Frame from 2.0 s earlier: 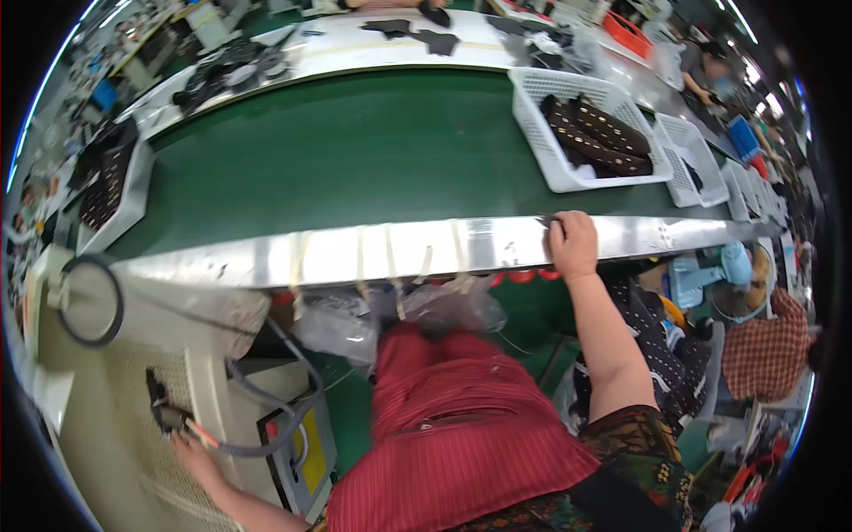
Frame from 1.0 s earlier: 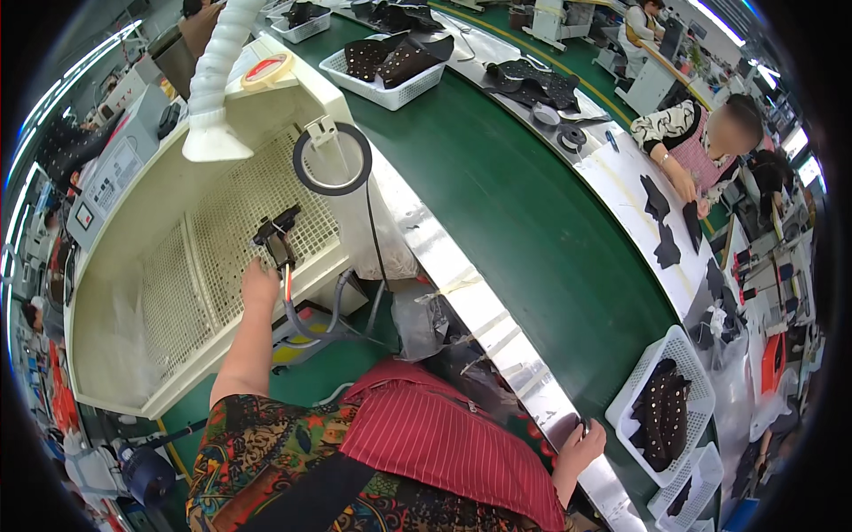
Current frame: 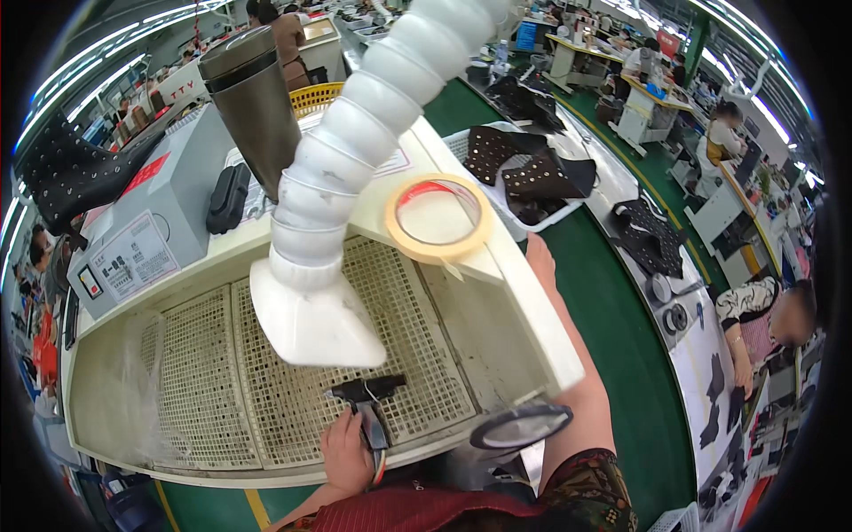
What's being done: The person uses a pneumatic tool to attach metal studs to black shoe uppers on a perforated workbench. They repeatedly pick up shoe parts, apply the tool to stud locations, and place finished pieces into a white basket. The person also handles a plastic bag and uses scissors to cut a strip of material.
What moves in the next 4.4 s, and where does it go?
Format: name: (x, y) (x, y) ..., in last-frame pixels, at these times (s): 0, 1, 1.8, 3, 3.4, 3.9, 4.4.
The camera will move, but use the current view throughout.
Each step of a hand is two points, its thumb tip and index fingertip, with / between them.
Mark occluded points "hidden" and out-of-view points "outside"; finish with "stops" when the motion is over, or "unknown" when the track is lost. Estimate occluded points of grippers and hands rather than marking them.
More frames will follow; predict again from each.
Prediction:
black pneumatic spray gun: (369, 399) (369, 399) (369, 399) (369, 399) (369, 399) (358, 387) (277, 411)
white plastic basket: (513, 189) (566, 287) (605, 446) stops
studded black and brown shoe upper: (546, 177) (595, 281) (645, 394) (379, 506) (239, 404) (265, 400) (270, 399)
studded black and brown shoe upper: (493, 150) (536, 240) (635, 439) stops
left hand: (358, 444)/(357, 416) (354, 440)/(359, 406) (347, 444)/(318, 418) (283, 507)/(291, 487) (208, 382)/(208, 375) (234, 367)/(242, 361) (239, 368)/(251, 363)
right hand: (516, 260)/(531, 232) (544, 369)/(553, 351) (628, 379)/(637, 366) outside (393, 421)/(396, 395) (363, 411)/(369, 398) (294, 439)/(297, 416)

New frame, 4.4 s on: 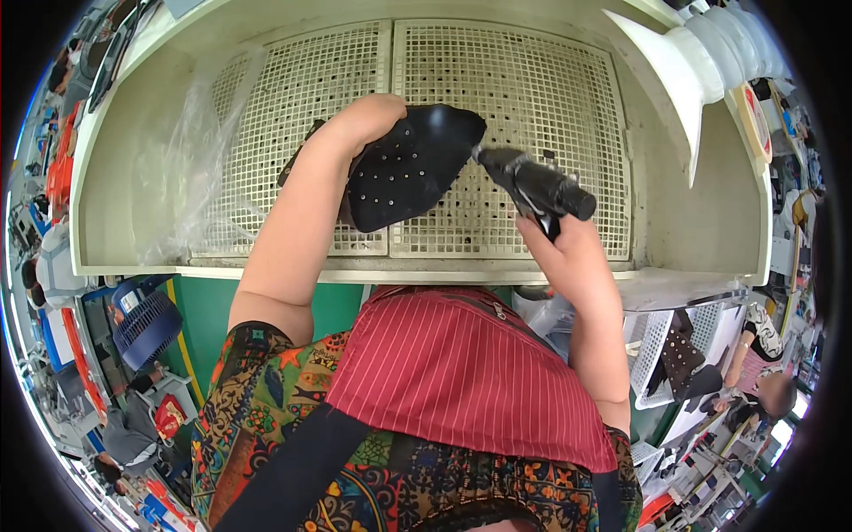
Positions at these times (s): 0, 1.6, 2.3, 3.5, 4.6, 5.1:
black pneumatic spray gun: (535, 184) (571, 204) (571, 185) stops
studded black and brown shoe upper: (406, 166) (406, 166) (431, 154) (709, 301) stops
studded black and brown shoe upper: (684, 359) (684, 359) (684, 359) (684, 359) (679, 456) (536, 314)
left hand: (400, 115)/(411, 115) (410, 117)/(427, 121) (350, 113)/(362, 99) (731, 295)/(723, 261) (652, 428)/(701, 404) (493, 339)/(520, 323)
right hand: (523, 225)/(530, 196) (554, 244)/(565, 221) (560, 210)/(564, 203) (596, 438)/(602, 427) (692, 482)/(706, 479) (621, 357)/(628, 333)

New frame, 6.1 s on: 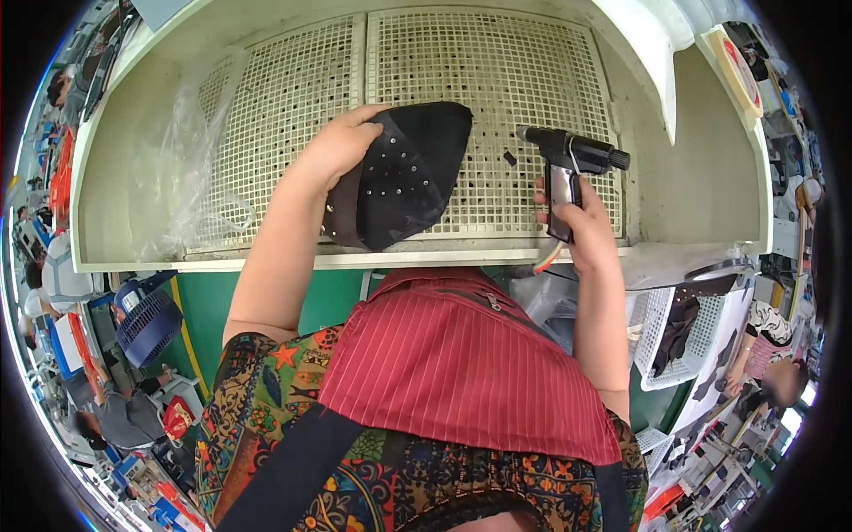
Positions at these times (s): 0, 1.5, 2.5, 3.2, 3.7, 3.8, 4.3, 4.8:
black pneumatic spray gun: (567, 157) (574, 195) (588, 184) stops
white plastic basket: (686, 326) (686, 326) (686, 326) (686, 326) (686, 326) (710, 348) (704, 207) (660, 21)
studded black and brown shoe upper: (708, 285) (708, 285) (708, 285) (708, 285) (708, 285) (724, 286) (728, 184) (704, 22)
studded black and brown shoe upper: (399, 173) (408, 175) (407, 198) (706, 348) (687, 346) (688, 345) (711, 261) (715, 58)
left hand: (380, 125)/(394, 112) (400, 130)/(419, 116) (360, 186)/(378, 134) (751, 390)/(767, 359) (632, 359)/(656, 356) (562, 316)/(587, 300) (422, 266)/(408, 227) (406, 252)/(402, 222)
right hand: (558, 206)/(554, 173) (563, 239)/(571, 211) (579, 231)/(588, 207) (589, 418)/(594, 404) (642, 385)/(639, 377) (650, 365)/(648, 360) (667, 258)/(675, 262) (665, 176)/(678, 165)

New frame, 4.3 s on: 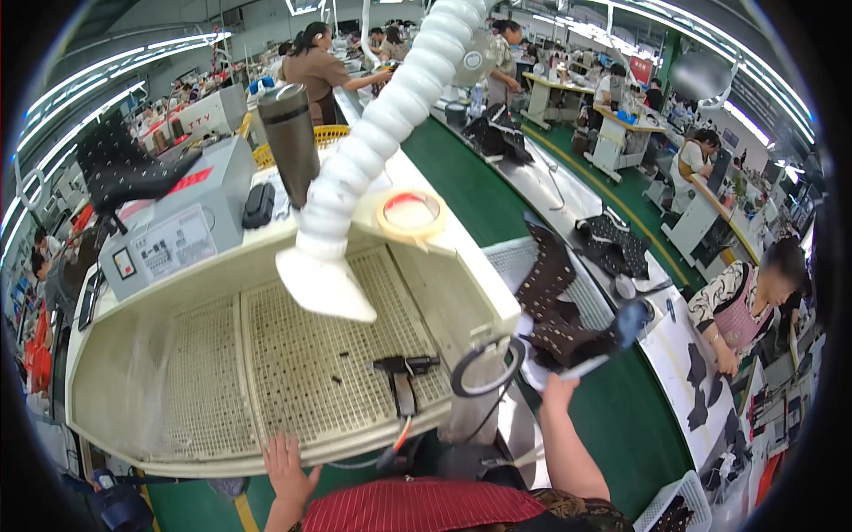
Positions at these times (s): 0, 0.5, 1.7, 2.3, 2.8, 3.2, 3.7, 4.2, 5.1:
white plastic basket: (546, 309) (452, 186) (452, 186) (452, 186) (452, 186) hidden hidden hidden hidden
white plastic basket: (672, 509) (672, 509) (655, 522) (635, 458) stops
studded black and brown shoe upper: (546, 273) (457, 163) hidden hidden hidden hidden hidden hidden hidden
studded black and brown shoe upper: (586, 339) (482, 183) hidden hidden hidden hidden hidden hidden hidden
studded black and brown shoe upper: (676, 516) (676, 516) (655, 530) (641, 487) (645, 470) (492, 513) outside (308, 477) (257, 376)
left hand: (316, 469)/(290, 441) (301, 461)/(289, 439) (309, 439)/(285, 417) (308, 442)/(282, 422) (331, 443)/(314, 416) (477, 465)/(469, 420) (391, 507)/(390, 488) (256, 465)/(262, 452) (230, 358)/(233, 350)
right hand: (547, 373)/(564, 367) (491, 317)/(506, 297) (611, 500)/(615, 497) (628, 477)/(646, 471) (662, 486)/(673, 478) outside outside (329, 474)/(319, 404) (299, 372)/(300, 363)

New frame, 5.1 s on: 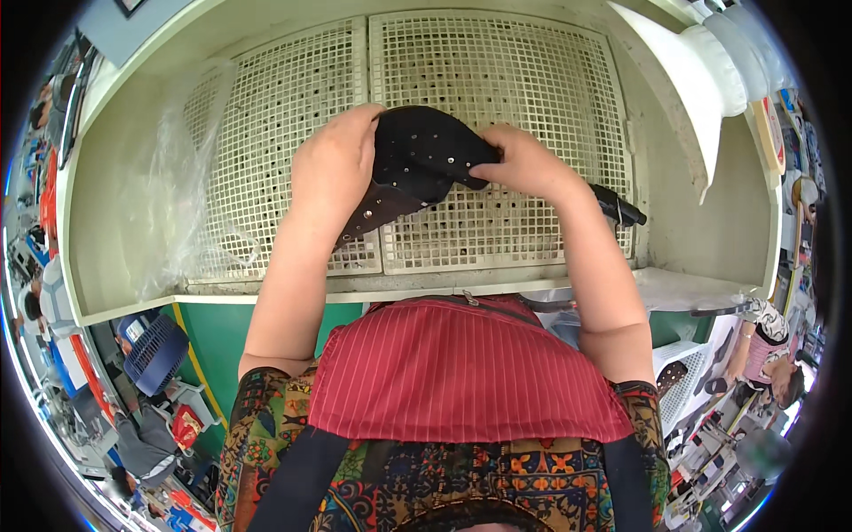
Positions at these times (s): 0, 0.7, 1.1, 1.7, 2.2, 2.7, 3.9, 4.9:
black pneumatic spray gun: (616, 206) (616, 206) (616, 206) (616, 206) (616, 206) (605, 209) (584, 168) (570, 225)
studded black and brown shoe upper: (413, 162) (418, 159) (393, 149) (431, 194) (440, 175) (429, 176) (424, 170) (432, 189)
left hand: (372, 128)/(376, 112) (405, 131)/(388, 125) (356, 109)/(365, 112) (404, 179)/(411, 162) (414, 160)/(417, 145) (399, 156)/(401, 136) (394, 136)/(400, 122) (413, 182)/(418, 163)
right hand: (477, 163)/(476, 147) (464, 88)/(471, 58) (439, 218)/(437, 196) (484, 146)/(491, 125) (494, 136)/(503, 122) (617, 238)/(628, 229) (572, 213)/(577, 187) (562, 266)/(572, 238)

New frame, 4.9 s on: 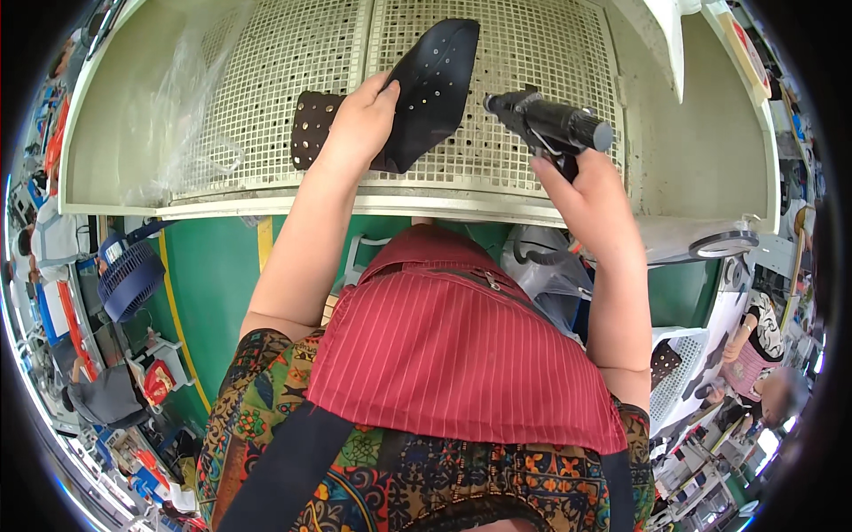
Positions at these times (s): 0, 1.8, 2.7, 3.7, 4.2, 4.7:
black pneumatic spray gun: (549, 124) (516, 160) (506, 99) (506, 99) (506, 99) (525, 118)
studded black and brown shoe upper: (415, 100) (350, 83) (349, 91) (356, 89) (347, 83) (337, 106)
left hand: (397, 86)/(406, 78) (306, 132)/(309, 115) (287, 116)/(294, 105) (295, 115)/(303, 105) (314, 124)/(312, 103) (304, 157)/(297, 133)
right hand: (542, 165)/(553, 145) (513, 204)/(510, 175) (478, 149)/(481, 130) (432, 114)/(436, 90) (476, 92)/(483, 71) (545, 148)/(543, 151)

